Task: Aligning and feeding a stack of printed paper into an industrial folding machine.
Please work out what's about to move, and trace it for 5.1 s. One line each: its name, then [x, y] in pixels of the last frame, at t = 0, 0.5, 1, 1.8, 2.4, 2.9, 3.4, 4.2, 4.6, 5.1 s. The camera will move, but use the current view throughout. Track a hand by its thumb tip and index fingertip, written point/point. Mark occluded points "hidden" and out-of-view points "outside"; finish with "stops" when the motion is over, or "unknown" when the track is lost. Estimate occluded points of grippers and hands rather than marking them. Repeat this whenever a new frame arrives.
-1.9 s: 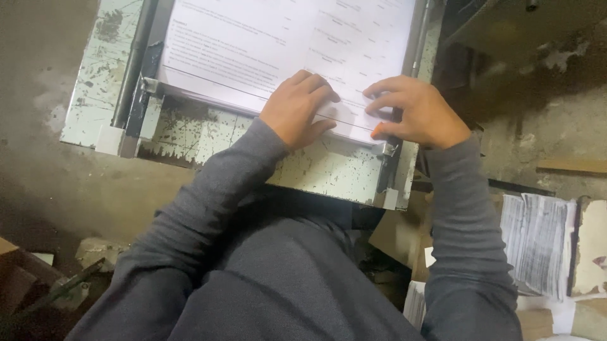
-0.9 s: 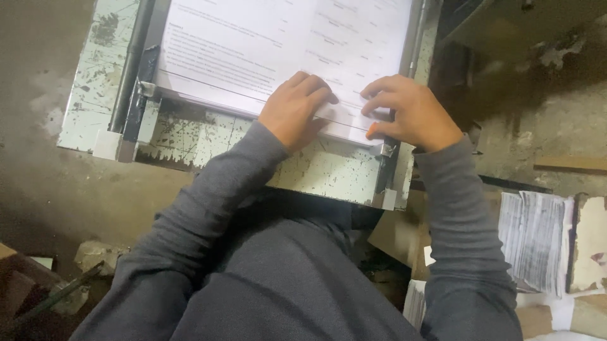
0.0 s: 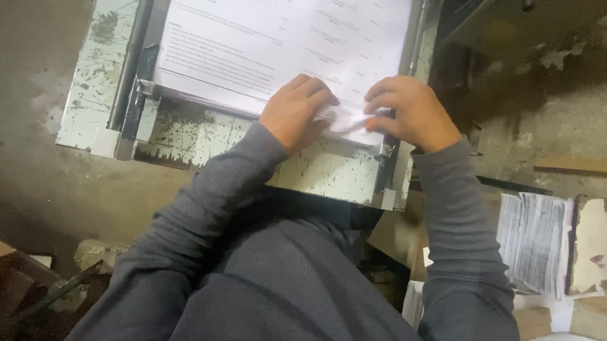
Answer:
left hand: [324, 121]/[330, 107] [326, 119]/[333, 105] [333, 125]/[333, 104] [337, 125]/[335, 102] [329, 124]/[335, 105] [336, 123]/[335, 103] [327, 120]/[334, 103] [326, 121]/[334, 104] [334, 125]/[332, 103] [324, 121]/[332, 105]
right hand: [363, 124]/[367, 114] [371, 119]/[370, 109] [365, 112]/[369, 108] [366, 115]/[373, 111] [371, 108]/[369, 106] [365, 112]/[367, 108] [365, 130]/[368, 112] [370, 111]/[367, 106] [362, 117]/[367, 113] [364, 132]/[366, 114]

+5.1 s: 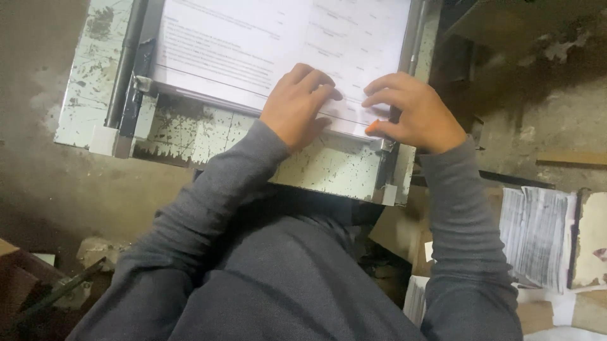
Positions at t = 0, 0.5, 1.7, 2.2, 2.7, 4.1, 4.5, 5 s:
left hand: [324, 116]/[332, 100] [326, 117]/[331, 101] [328, 116]/[335, 97] [331, 119]/[333, 98] [326, 117]/[334, 99] [335, 122]/[335, 99] [328, 119]/[335, 98] [337, 121]/[335, 98]
right hand: [364, 128]/[367, 109] [364, 107]/[367, 105] [360, 124]/[371, 112] [363, 114]/[369, 107] [367, 105]/[366, 101] [365, 110]/[370, 104] [367, 116]/[368, 102] [364, 105]/[368, 102]

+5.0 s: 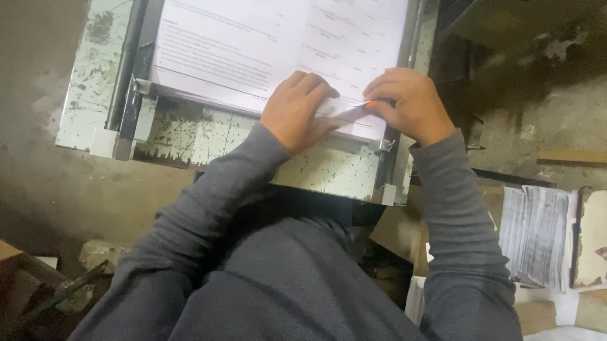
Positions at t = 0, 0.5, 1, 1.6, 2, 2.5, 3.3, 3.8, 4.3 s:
left hand: [335, 122]/[333, 98] [331, 120]/[335, 100] [332, 119]/[338, 96] [332, 119]/[334, 98] [329, 118]/[337, 97] [327, 117]/[336, 96] [320, 106]/[316, 97] [305, 104]/[310, 93] [317, 121]/[308, 100]
right hand: [362, 106]/[367, 102] [366, 121]/[370, 109] [367, 111]/[366, 99] [363, 106]/[367, 103] [363, 124]/[368, 111] [363, 111]/[367, 99] [353, 114]/[352, 105] [358, 131]/[357, 114] [362, 126]/[357, 113]

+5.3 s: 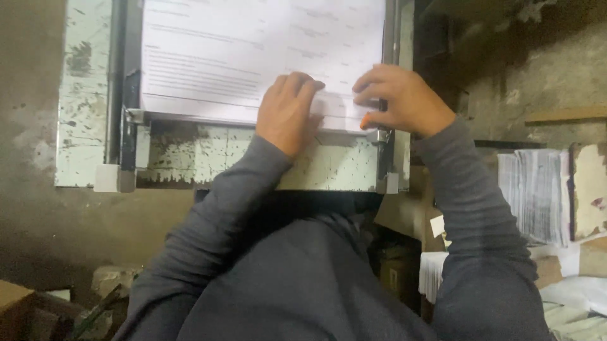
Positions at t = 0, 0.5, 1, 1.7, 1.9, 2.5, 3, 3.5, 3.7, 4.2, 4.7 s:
left hand: [315, 117]/[319, 88] [318, 115]/[324, 90] [330, 118]/[322, 94] [321, 118]/[324, 91] [319, 121]/[324, 93] [317, 113]/[323, 86] [315, 108]/[322, 89] [318, 114]/[321, 87] [335, 122]/[323, 90] [322, 119]/[323, 87] [322, 118]/[325, 83]
right hand: [359, 124]/[360, 105] [360, 108]/[363, 99] [359, 101]/[364, 101] [364, 118]/[367, 102] [359, 119]/[364, 107] [365, 118]/[368, 99] [361, 94]/[366, 98] [357, 110]/[363, 105] [363, 96]/[365, 98] [361, 124]/[366, 108] [362, 111]/[365, 95]

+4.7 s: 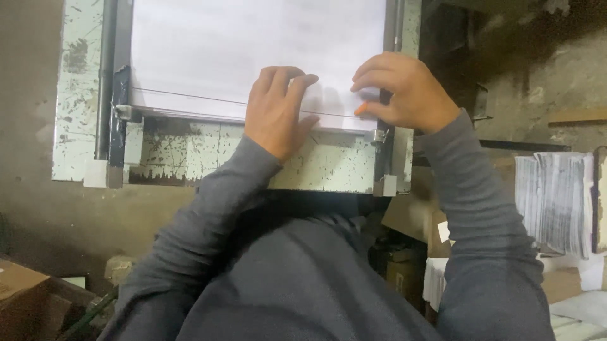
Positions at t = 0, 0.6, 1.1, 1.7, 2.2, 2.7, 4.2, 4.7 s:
right hand: [352, 108]/[355, 91] [351, 94]/[355, 94] [345, 110]/[353, 101] [352, 125]/[350, 105] [349, 107]/[348, 98] [347, 106]/[350, 100] [350, 109]/[353, 103] [348, 107]/[354, 104]

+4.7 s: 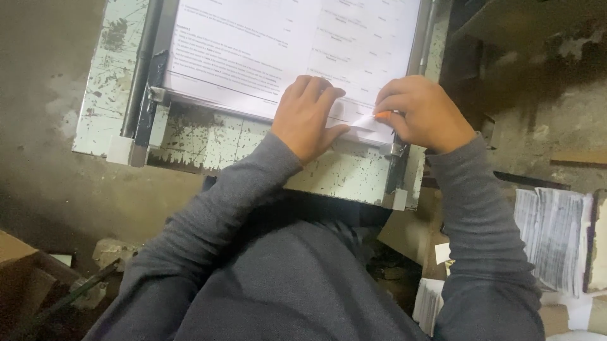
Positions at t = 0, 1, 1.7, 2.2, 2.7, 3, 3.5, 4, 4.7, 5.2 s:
printed white paper sheet: hidden hidden hidden hidden [295, 47] [295, 47] [295, 47] [295, 47] [305, 20] [314, 11]
left hand: [345, 126]/[339, 95] [343, 119]/[340, 92] [338, 119]/[341, 90] [338, 121]/[340, 92] [338, 124]/[339, 91] [344, 125]/[339, 93] [341, 129]/[337, 96] [339, 129]/[337, 98] [331, 118]/[337, 93] [335, 119]/[335, 97]
right hand: [372, 117]/[378, 115] [372, 115]/[378, 110] [372, 119]/[377, 112] [375, 117]/[378, 106] [371, 122]/[375, 113] [374, 119]/[378, 113] [373, 121]/[378, 114] [375, 128]/[378, 116] [377, 122]/[380, 105] [375, 104]/[391, 83]

